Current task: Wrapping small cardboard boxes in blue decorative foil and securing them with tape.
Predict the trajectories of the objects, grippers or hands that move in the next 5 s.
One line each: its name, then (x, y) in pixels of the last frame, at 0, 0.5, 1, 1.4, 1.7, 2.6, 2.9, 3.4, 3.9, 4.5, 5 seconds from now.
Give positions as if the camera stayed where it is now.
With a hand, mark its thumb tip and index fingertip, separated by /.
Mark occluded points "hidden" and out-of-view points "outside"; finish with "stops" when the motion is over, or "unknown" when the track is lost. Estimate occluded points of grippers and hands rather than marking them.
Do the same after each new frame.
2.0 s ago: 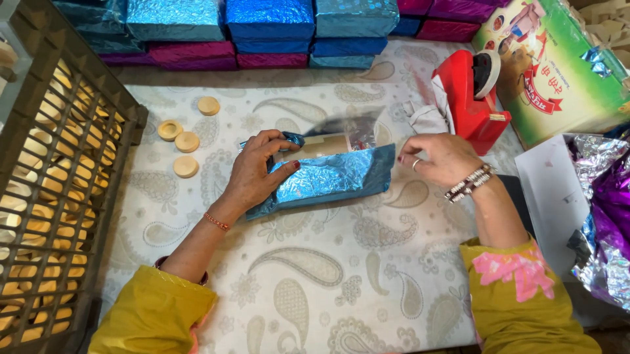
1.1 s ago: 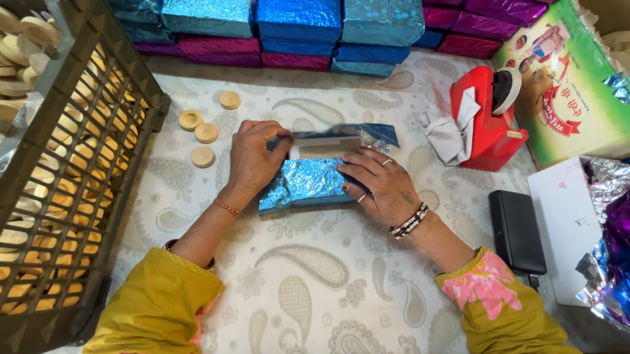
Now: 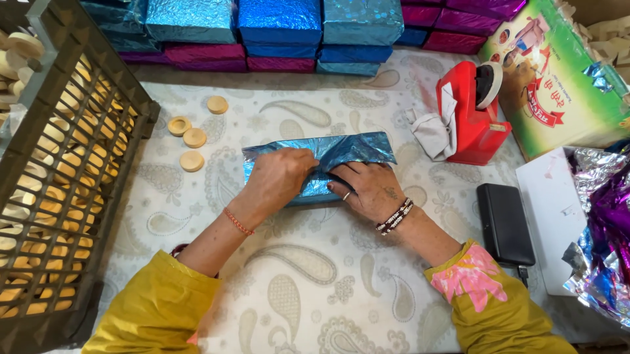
left hand: (310, 166)/(314, 164) (318, 208)/(312, 170) (311, 208)/(314, 175) (312, 207)/(314, 179) (312, 206)/(315, 179) (316, 206)/(313, 195) (317, 210)/(327, 186) (304, 198)/(307, 170) stops
right hand: (331, 188)/(332, 171) (332, 189)/(335, 175) (357, 164)/(349, 150) (358, 175)/(346, 169) (380, 182)/(367, 178) (337, 199)/(328, 167) (341, 196)/(329, 167) (348, 178)/(347, 153) (385, 157)/(376, 122) (374, 155)/(369, 122) (384, 142)/(383, 131)

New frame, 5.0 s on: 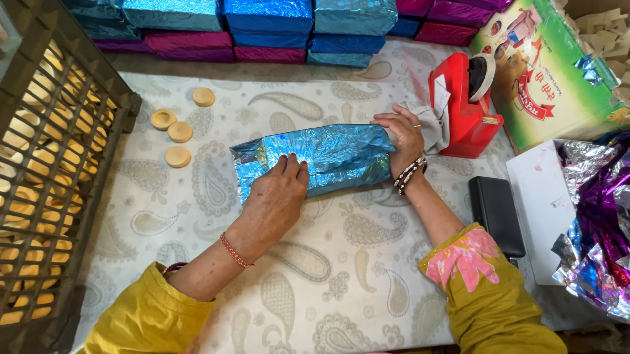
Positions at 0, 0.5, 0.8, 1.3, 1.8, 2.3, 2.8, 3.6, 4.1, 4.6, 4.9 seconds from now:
box wrapped in blue foil: (313, 160) (310, 160) (312, 156) (313, 158) (311, 157) (312, 148) (323, 146) stops
left hand: (295, 190)/(300, 162) (296, 190)/(301, 164) (295, 186)/(300, 161) (248, 146)/(263, 119) (299, 199)/(308, 161) (301, 183)/(308, 164) (308, 185)/(314, 164) stops
right hand: (376, 134)/(376, 122) (344, 161)/(345, 143) (318, 189)/(313, 162) (316, 187)/(312, 162) (316, 188)/(312, 162) (358, 153)/(356, 142) (506, 111)/(506, 108) (494, 111)/(493, 114) (501, 114)/(501, 112) (497, 130)/(503, 123) (495, 133)/(501, 130)

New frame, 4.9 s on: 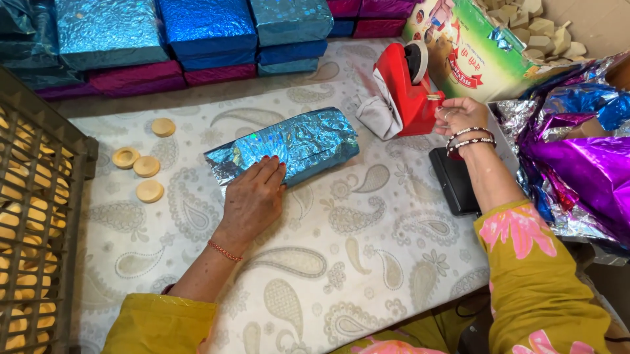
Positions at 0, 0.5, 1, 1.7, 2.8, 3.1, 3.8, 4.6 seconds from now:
piece of clear tape: (437, 100) (437, 101) (438, 102) (329, 145) (332, 152) (335, 149) (339, 140) (339, 140)
right hand: (438, 109)/(443, 105) (441, 102)/(438, 109) (436, 106)/(434, 112) (332, 142)/(332, 146) (327, 157)/(349, 166) (339, 154)/(353, 158) (298, 175)/(289, 156) (306, 172)/(300, 153)

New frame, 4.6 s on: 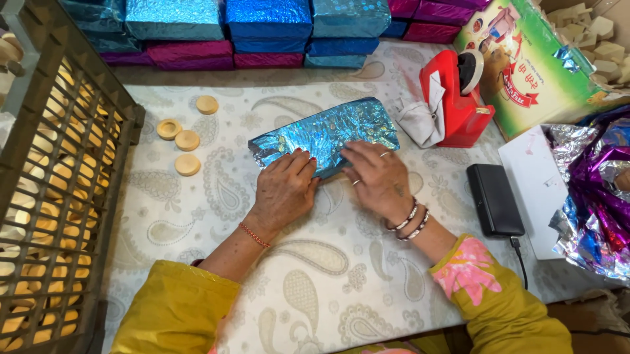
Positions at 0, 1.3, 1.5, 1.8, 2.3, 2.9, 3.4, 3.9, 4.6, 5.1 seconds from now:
piece of clear tape: hidden hidden hidden (483, 88) (480, 110) (487, 115) (485, 116) (486, 119) (483, 119) (481, 126)
right hand: (346, 170)/(344, 150) (483, 102)/(483, 104) (483, 101)/(483, 102) (492, 96)/(491, 95) (489, 111)/(493, 105) (490, 120)/(495, 120) (489, 116)/(482, 124) (484, 123)/(482, 128) (485, 122)/(483, 125) (481, 129)/(478, 132)

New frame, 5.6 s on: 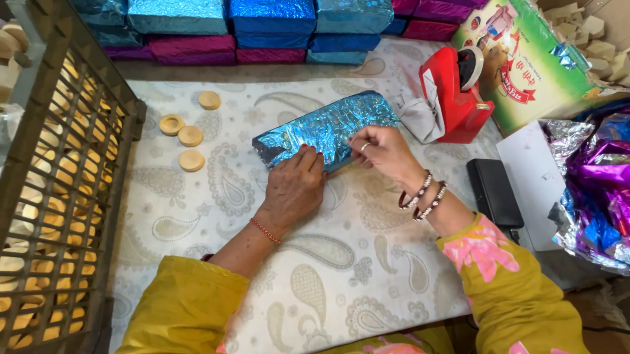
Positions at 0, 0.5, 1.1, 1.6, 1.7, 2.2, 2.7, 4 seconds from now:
box wrapped in blue foil: (328, 133) (327, 131) (329, 131) (331, 131) (331, 130) (344, 122) stops
piece of clear tape: (349, 141) (342, 145) (360, 151) hidden hidden hidden hidden hidden
left hand: (324, 176)/(320, 157) (323, 175)/(319, 155) (323, 174)/(320, 155) (323, 177)/(320, 157) (321, 176)/(320, 153) (328, 173)/(326, 142) (332, 176)/(329, 143) (331, 181)/(333, 148)
right hand: (355, 140)/(355, 146) (343, 142)/(356, 152) (358, 154)/(376, 167) (337, 175)/(328, 152) (342, 174)/(329, 151) (360, 160)/(347, 139) (359, 162)/(347, 141) (454, 110)/(455, 102)

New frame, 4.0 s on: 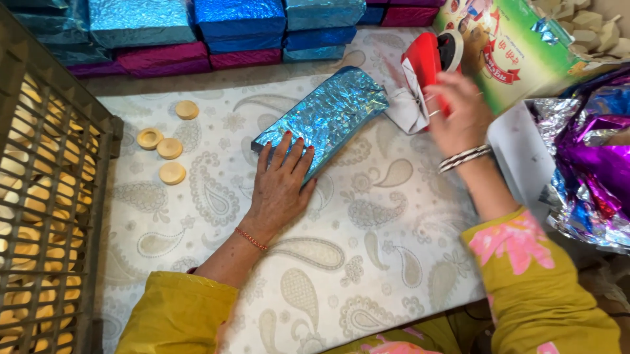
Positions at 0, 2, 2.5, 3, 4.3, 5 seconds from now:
piece of clear tape: hidden (466, 92) (471, 95) (468, 98) (320, 143) (314, 145)
right hand: (430, 98)/(431, 90) (468, 95)/(473, 92) (482, 92)/(475, 101) (469, 100)/(466, 104) (322, 140)/(324, 146) (315, 143)/(329, 149)

